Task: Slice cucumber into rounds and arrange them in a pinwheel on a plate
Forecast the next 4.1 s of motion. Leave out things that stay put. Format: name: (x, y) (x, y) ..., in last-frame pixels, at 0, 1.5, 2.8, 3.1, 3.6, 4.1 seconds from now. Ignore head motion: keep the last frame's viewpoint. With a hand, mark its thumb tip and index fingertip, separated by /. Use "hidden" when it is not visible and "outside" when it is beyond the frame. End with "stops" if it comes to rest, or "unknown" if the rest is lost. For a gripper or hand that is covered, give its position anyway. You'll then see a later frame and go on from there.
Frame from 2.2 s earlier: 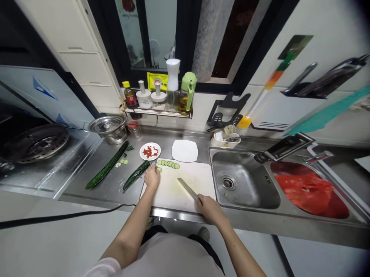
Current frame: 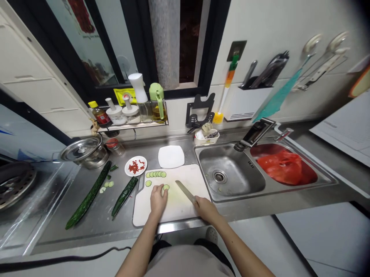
kitchen knife: (187, 193) (179, 197) stops
right hand: (196, 202)/(195, 203) (190, 203)/(188, 204) stops

